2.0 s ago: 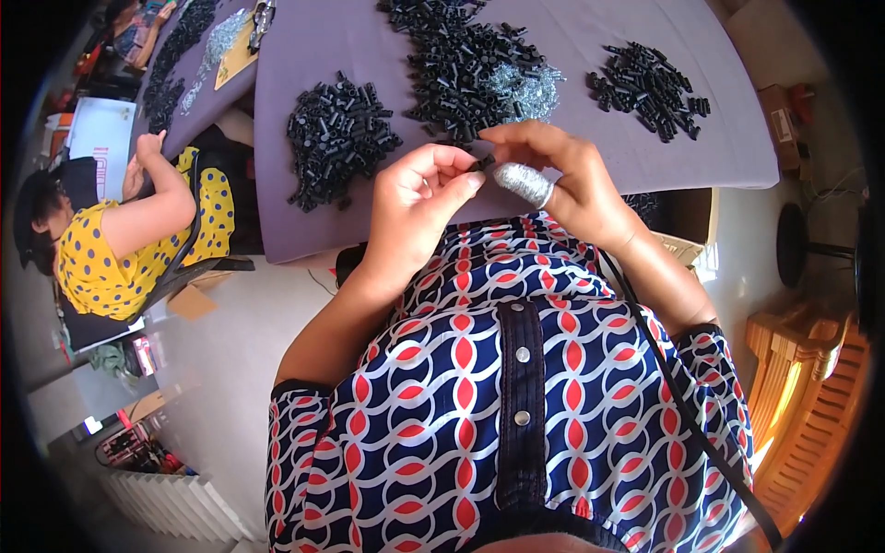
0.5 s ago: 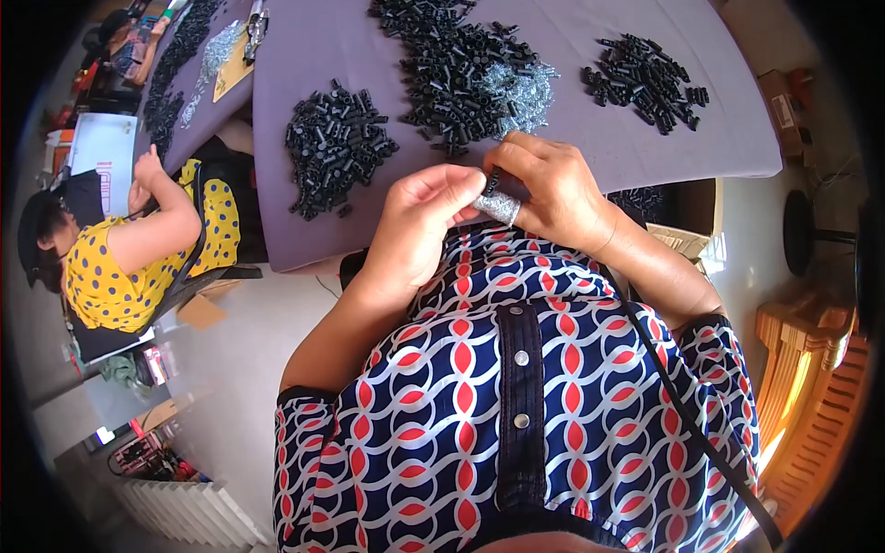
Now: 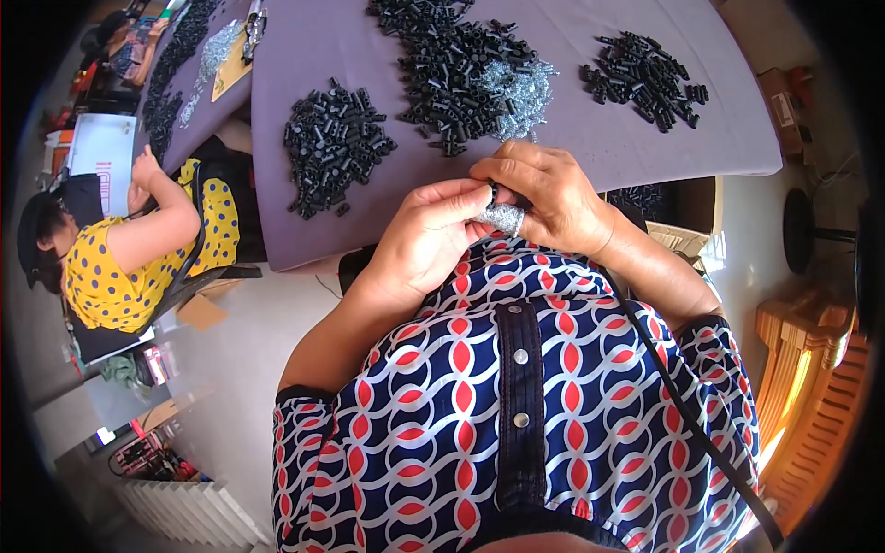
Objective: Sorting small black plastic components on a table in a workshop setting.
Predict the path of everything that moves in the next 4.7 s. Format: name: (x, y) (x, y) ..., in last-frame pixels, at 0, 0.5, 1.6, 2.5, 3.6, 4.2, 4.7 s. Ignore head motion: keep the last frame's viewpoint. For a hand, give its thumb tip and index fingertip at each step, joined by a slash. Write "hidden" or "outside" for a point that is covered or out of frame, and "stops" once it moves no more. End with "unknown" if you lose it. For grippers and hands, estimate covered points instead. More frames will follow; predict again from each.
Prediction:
small black plastic clip piece: hidden hidden hidden hidden (452, 170) (470, 175) (485, 179)
left hand: (476, 187)/(500, 187) (407, 154)/(406, 139) (463, 125)/(468, 107) (468, 140)/(466, 129) (455, 174)/(454, 167) unknown
right hand: (486, 218)/(478, 172) (586, 109)/(592, 74) (543, 165)/(532, 144) (530, 172)/(511, 144) (537, 167)/(520, 154) (516, 183)/(503, 166) (505, 183)/(501, 173)

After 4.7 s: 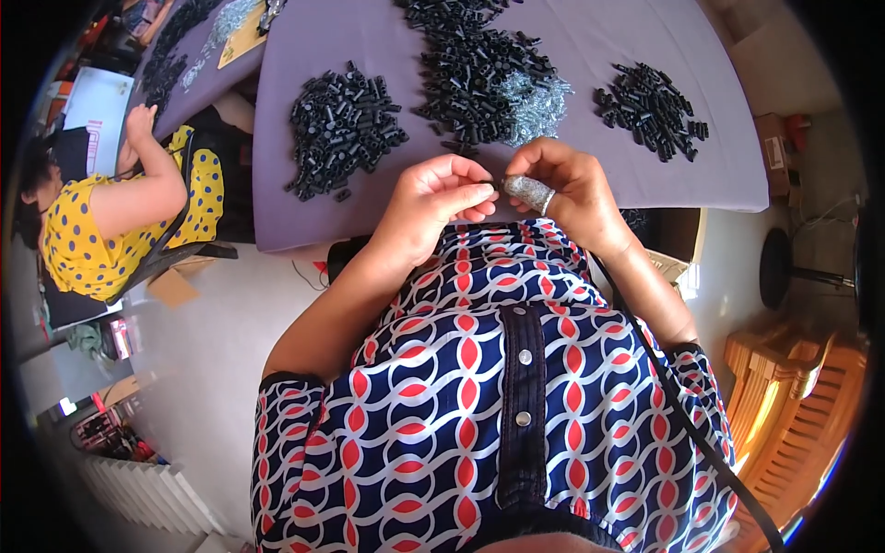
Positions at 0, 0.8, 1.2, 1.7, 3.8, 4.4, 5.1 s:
small black plastic clip piece: (492, 184) (456, 198) (447, 182) (456, 188) (508, 184) hidden hidden
left hand: (483, 186)/(486, 180) (454, 209)/(457, 199) (442, 190)/(445, 182) (455, 197)/(455, 189) (488, 178)/(511, 185) (480, 176)/(484, 167) (347, 192)/(344, 181)
right hand: (512, 190)/(509, 180) (492, 183)/(488, 170) (475, 158)/(475, 150) (497, 184)/(482, 164) (504, 201)/(490, 155) (515, 178)/(515, 134) (532, 177)/(516, 150)

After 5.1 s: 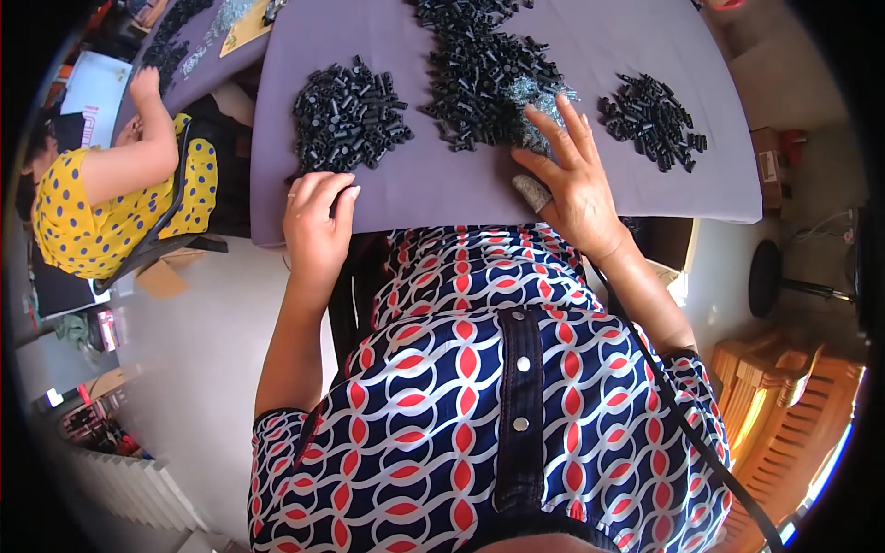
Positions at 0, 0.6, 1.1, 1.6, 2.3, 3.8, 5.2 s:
small black plastic clip piece: (355, 191) (362, 190) (379, 188) (379, 188) (381, 186) (480, 170) (478, 178)
left hand: (348, 187)/(345, 175) (361, 194)/(359, 178) (377, 192)/(378, 177) (380, 193)/(378, 175) (378, 192)/(379, 177) (475, 174)/(475, 163) (471, 181)/(472, 171)
right hand: (534, 181)/(520, 153) (547, 191)/(530, 165) (546, 202)/(535, 172) (549, 205)/(527, 171) (531, 189)/(521, 162) (533, 193)/(522, 152) (534, 203)/(525, 162)

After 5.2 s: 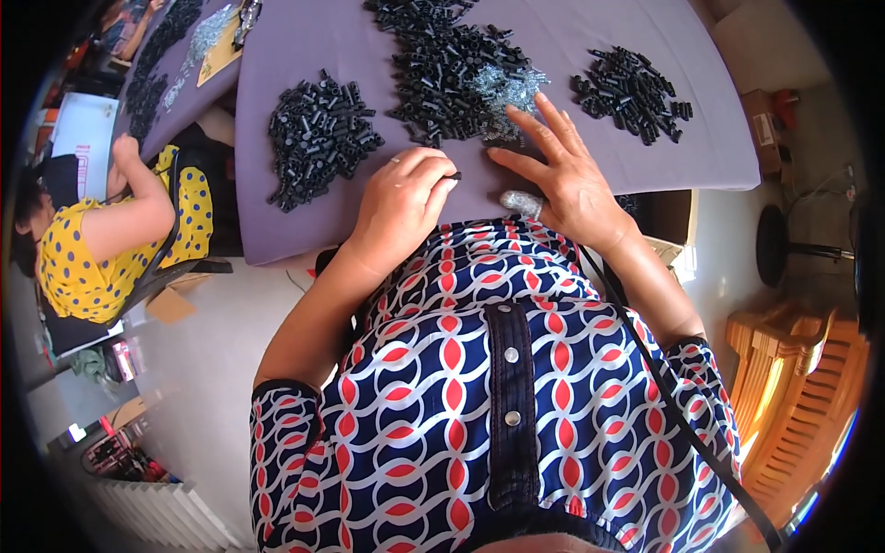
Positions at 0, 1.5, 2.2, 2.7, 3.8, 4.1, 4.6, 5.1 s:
left hand: (448, 180)/(448, 169) (460, 183)/(475, 155) (451, 187)/(462, 158) (451, 186)/(463, 162) (445, 188)/(467, 161) (447, 188)/(467, 163) (448, 188)/(461, 166) (442, 178)/(452, 156)
right hand: (516, 194)/(501, 153) (521, 184)/(480, 141) (517, 186)/(474, 142) (531, 186)/(482, 148) (501, 171)/(478, 141) (485, 164)/(477, 152) stops

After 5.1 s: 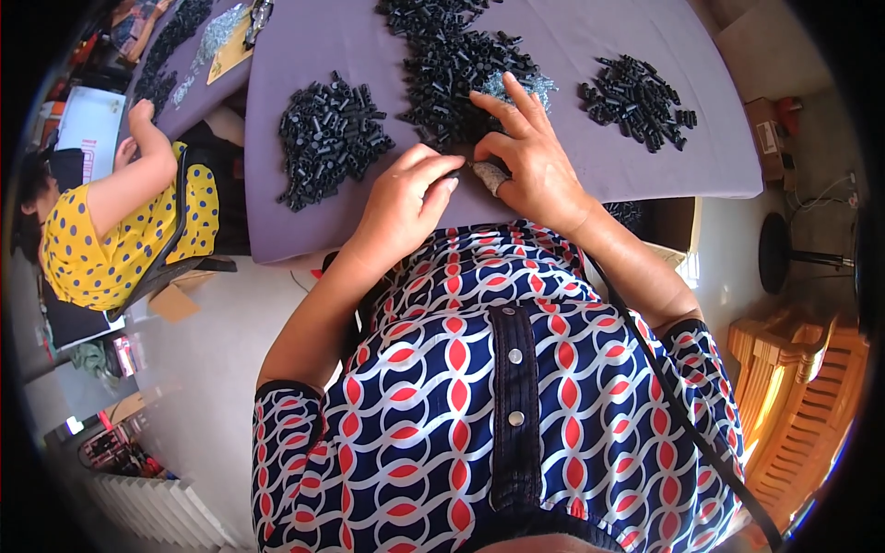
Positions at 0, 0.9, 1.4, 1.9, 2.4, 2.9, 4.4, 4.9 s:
small black plastic clip piece: hidden (471, 153) (471, 152) (470, 151) (470, 151) (472, 163) (460, 235) (429, 189)
tiny metal spring: hidden (480, 152) (486, 148) (492, 143) (498, 139) (486, 159) hidden hidden
left hand: (449, 182)/(460, 161) (474, 162)/(476, 147) (472, 159)/(472, 150) (473, 158)/(470, 150) (470, 154)/(464, 140) (467, 172)/(468, 151) (454, 241)/(458, 229) (428, 195)/(429, 189)
right hand: (494, 170)/(484, 155) (489, 157)/(487, 156) (498, 165)/(498, 151) (501, 169)/(495, 147) (508, 153)/(509, 139) (504, 171)/(498, 154) (476, 234)/(473, 221) (451, 157)/(440, 150)

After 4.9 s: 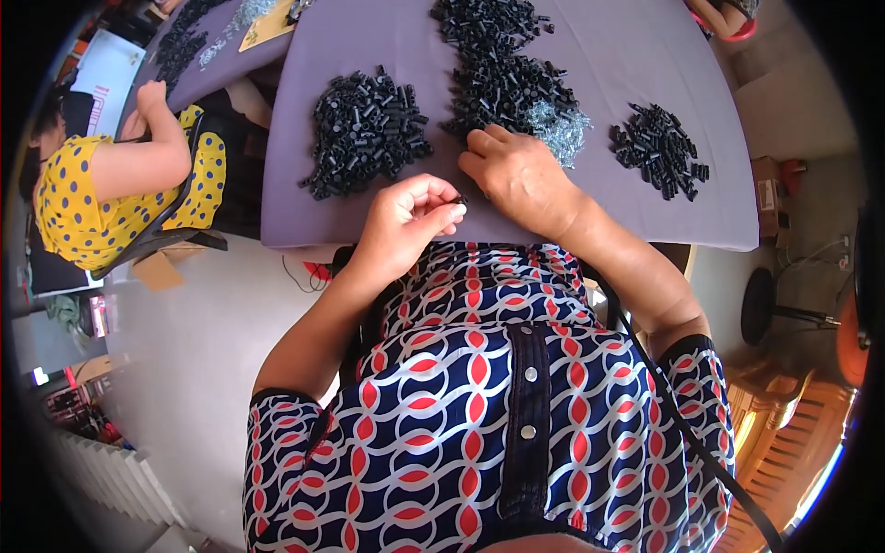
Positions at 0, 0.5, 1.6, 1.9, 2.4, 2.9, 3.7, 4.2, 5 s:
small black plastic clip piece: (458, 200) (500, 200) (513, 204) (513, 204) (515, 209) (518, 191) (525, 211) (520, 208) hidden
left hand: (456, 207)/(456, 201) (499, 208)/(498, 202) (509, 215)/(508, 197) (508, 211)/(509, 196) (512, 216)/(513, 215) (513, 202)/(510, 195) (515, 211)/(524, 213) (510, 214)/(519, 212) (446, 175)/(445, 160)
right hand: (484, 174)/(475, 164) (529, 193)/(519, 177) (528, 212)/(528, 200) (525, 207)/(528, 204) (526, 212)/(523, 209) (532, 222)/(523, 152) (527, 232)/(506, 180) (518, 230)/(504, 178) (594, 167)/(609, 132)

